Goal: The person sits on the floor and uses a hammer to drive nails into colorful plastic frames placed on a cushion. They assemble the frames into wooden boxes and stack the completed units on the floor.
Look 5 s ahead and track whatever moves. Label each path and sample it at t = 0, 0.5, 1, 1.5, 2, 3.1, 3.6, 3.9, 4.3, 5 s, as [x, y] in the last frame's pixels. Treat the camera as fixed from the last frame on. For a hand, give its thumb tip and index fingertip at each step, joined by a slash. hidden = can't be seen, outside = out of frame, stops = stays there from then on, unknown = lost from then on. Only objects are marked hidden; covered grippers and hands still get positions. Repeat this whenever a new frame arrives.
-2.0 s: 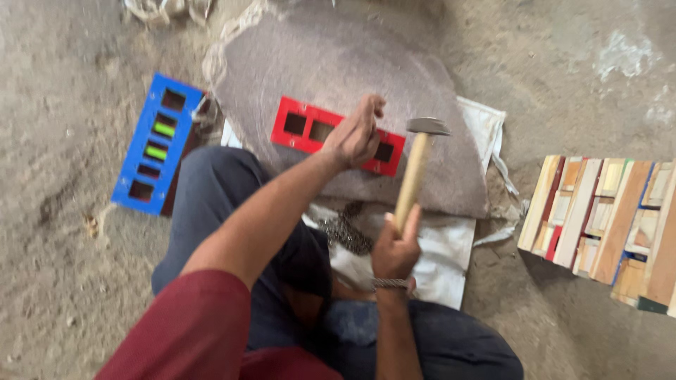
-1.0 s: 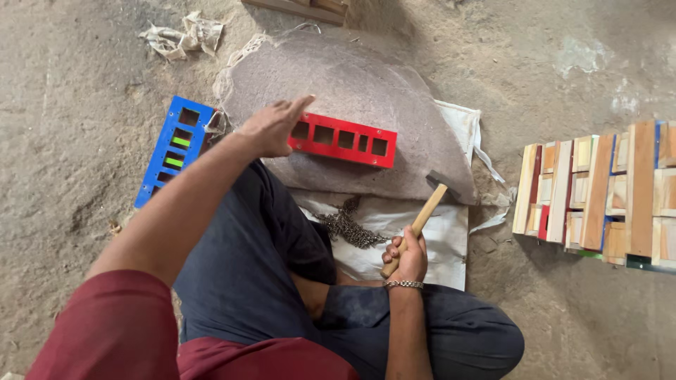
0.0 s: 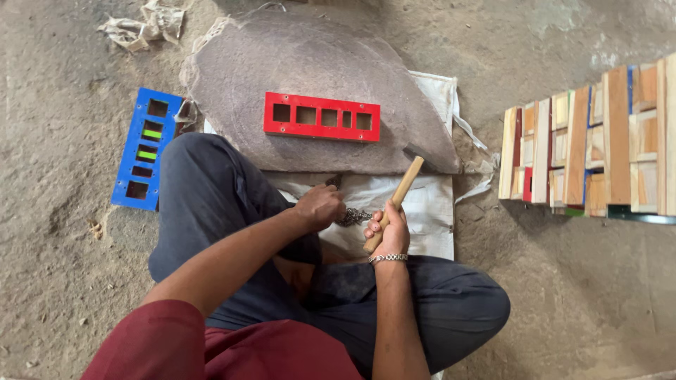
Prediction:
wooden-handled hammer: [400, 196] [399, 197] [401, 184] [342, 158] [326, 146] [305, 133] [310, 135] [465, 156] [327, 122] [369, 174]
left hand: [340, 216]/[338, 217] [285, 96]/[288, 93] [285, 97]/[289, 94] [289, 102]/[294, 100] [287, 100]/[292, 98] [280, 102]/[273, 70] [278, 100]/[270, 68] [269, 97]/[264, 72] [269, 97]/[266, 76] [291, 124]/[290, 86]
right hand: [391, 201]/[389, 203] [390, 204]/[389, 208] [382, 204]/[386, 197] [330, 202]/[347, 180] [317, 187]/[337, 162] [308, 174]/[322, 144] [309, 173]/[326, 141] [389, 158]/[453, 153] [322, 164]/[340, 139] [355, 212]/[377, 188]

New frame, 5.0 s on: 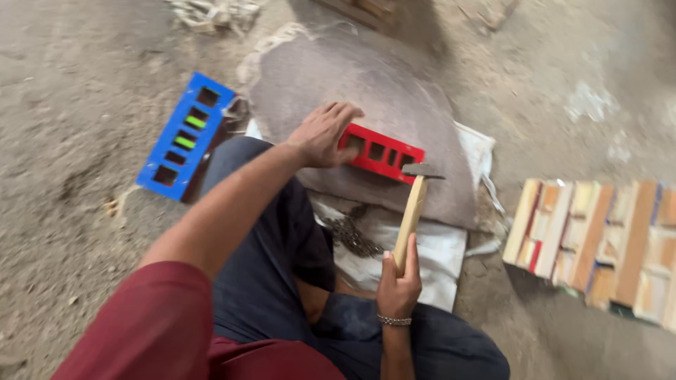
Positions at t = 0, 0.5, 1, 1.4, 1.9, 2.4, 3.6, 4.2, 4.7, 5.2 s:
wooden-handled hammer: [411, 216] [417, 233] [412, 237] [421, 227] [401, 200] [387, 196] [395, 207] [410, 215] [409, 216] [408, 210]
red-faced wooden box: [370, 150] [353, 115] [349, 128] [353, 150] [355, 147] [355, 148] [340, 124] stops
left hand: [344, 148]/[355, 113] [344, 171]/[338, 134] [342, 145]/[360, 116] [347, 168]/[350, 133] [349, 170]/[351, 137] [350, 169]/[352, 135] [351, 243]/[352, 243] [375, 198]/[367, 194] [378, 126]/[380, 121] [382, 132]/[383, 131]
right hand: [389, 249]/[416, 232] [394, 253]/[421, 241] [394, 250]/[415, 238] [397, 252]/[426, 236] [381, 241]/[405, 218] [371, 240]/[396, 214] [383, 236]/[407, 216] [388, 238]/[413, 225] stops

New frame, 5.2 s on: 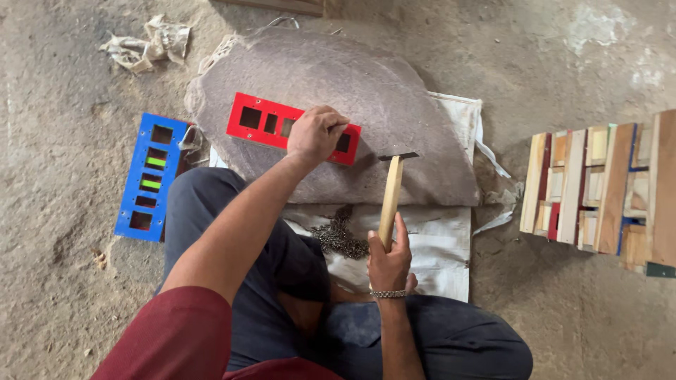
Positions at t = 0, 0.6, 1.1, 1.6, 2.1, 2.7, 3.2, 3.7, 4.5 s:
wooden-handled hammer: [390, 202] [380, 182] [367, 169] [377, 163] [379, 160] [562, 285] [380, 163] [400, 204] [425, 202]
red-faced wooden box: [294, 129] [294, 129] [292, 129] [293, 129] [293, 128] [293, 127] [292, 127] [295, 127] [346, 151]
left hand: [344, 125]/[345, 123] [344, 124]/[348, 113] [343, 127]/[340, 99] [344, 125]/[335, 100] [342, 126]/[334, 96] [331, 119]/[328, 93] [330, 118]/[328, 97] [334, 111]/[334, 82] [352, 227]/[358, 211]
right hand: [371, 233]/[397, 214] [367, 224]/[390, 196] [363, 211]/[381, 181] [365, 211]/[384, 182] [368, 212]/[390, 182] [437, 235]/[495, 229] [364, 204]/[389, 183] [379, 236]/[408, 215] [406, 210]/[416, 200]

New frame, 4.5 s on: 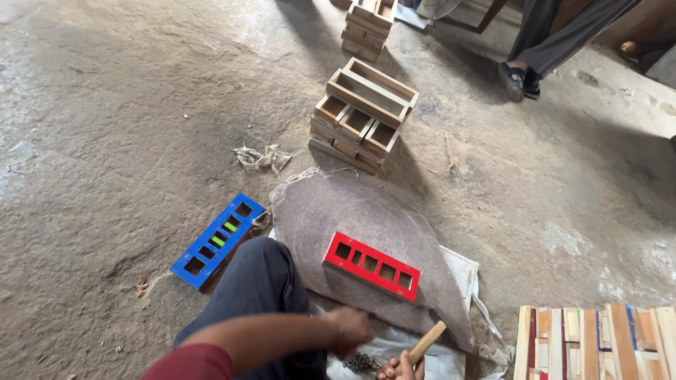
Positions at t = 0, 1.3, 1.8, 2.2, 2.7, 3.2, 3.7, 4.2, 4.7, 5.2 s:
wooden-handled hammer: [424, 344] [416, 362] [429, 341] [380, 297] [364, 281] [367, 281] [364, 284] [514, 353] [380, 276] [383, 275]
left hand: [352, 348]/[361, 334] [349, 241]/[354, 239] [349, 248]/[354, 246] [351, 247]/[356, 248] [350, 246]/[353, 223] [350, 247]/[350, 222] [349, 248]/[348, 220] [344, 236]/[343, 215] [345, 238]/[343, 221] [344, 239]/[344, 222]
right hand: [406, 347]/[415, 340] [400, 364]/[417, 358] [392, 363]/[427, 358] [361, 335]/[387, 311] [353, 319]/[374, 293] [354, 320]/[374, 293] [353, 322]/[373, 295] [427, 320]/[456, 312] [359, 309]/[388, 292] [362, 307]/[389, 289]

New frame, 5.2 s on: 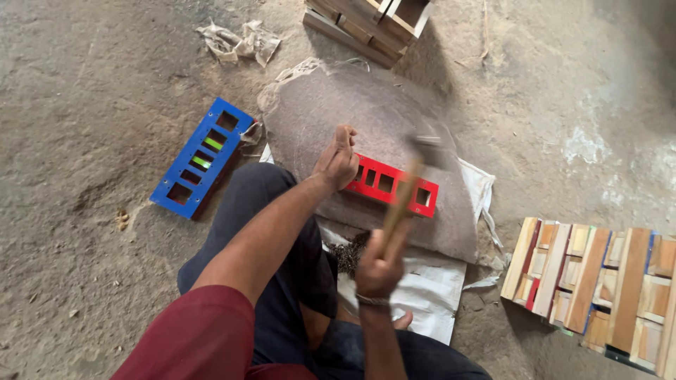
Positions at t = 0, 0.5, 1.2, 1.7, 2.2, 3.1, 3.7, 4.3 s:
wooden-handled hammer: [402, 198] [426, 246] [416, 265] stops
red-faced wooden box: [386, 184] [386, 186] [372, 234] [616, 285] outside hidden hidden hidden
left hand: [352, 149]/[353, 129] [364, 156]/[362, 133] [340, 234]/[372, 206] [356, 241]/[365, 203] [339, 224]/[347, 204] [325, 237]/[324, 227] [309, 215]/[307, 207] [327, 244]/[320, 236]
right hand: [376, 231]/[409, 213] [394, 267]/[420, 262] [370, 270]/[409, 246] [581, 333]/[653, 331] outside outside outside outside

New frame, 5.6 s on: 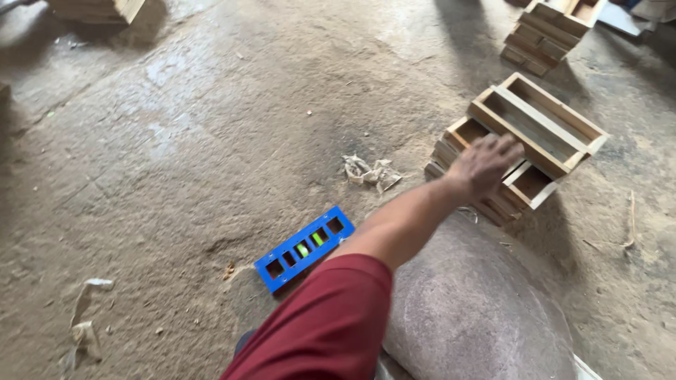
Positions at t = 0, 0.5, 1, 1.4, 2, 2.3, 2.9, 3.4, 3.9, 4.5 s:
plain wooden frame: [525, 133] [525, 133] [515, 143] [447, 278] [433, 313] [440, 315] [442, 320] [438, 314] [478, 352] [453, 352]
left hand: [498, 169]/[524, 149] [493, 162]/[497, 148] [512, 148]/[519, 140] [433, 294]/[435, 290] [437, 302]/[439, 291] [423, 313]/[444, 302] [421, 319]/[448, 306] [394, 285]/[411, 268] [429, 335]/[430, 311] [422, 330]/[406, 318]

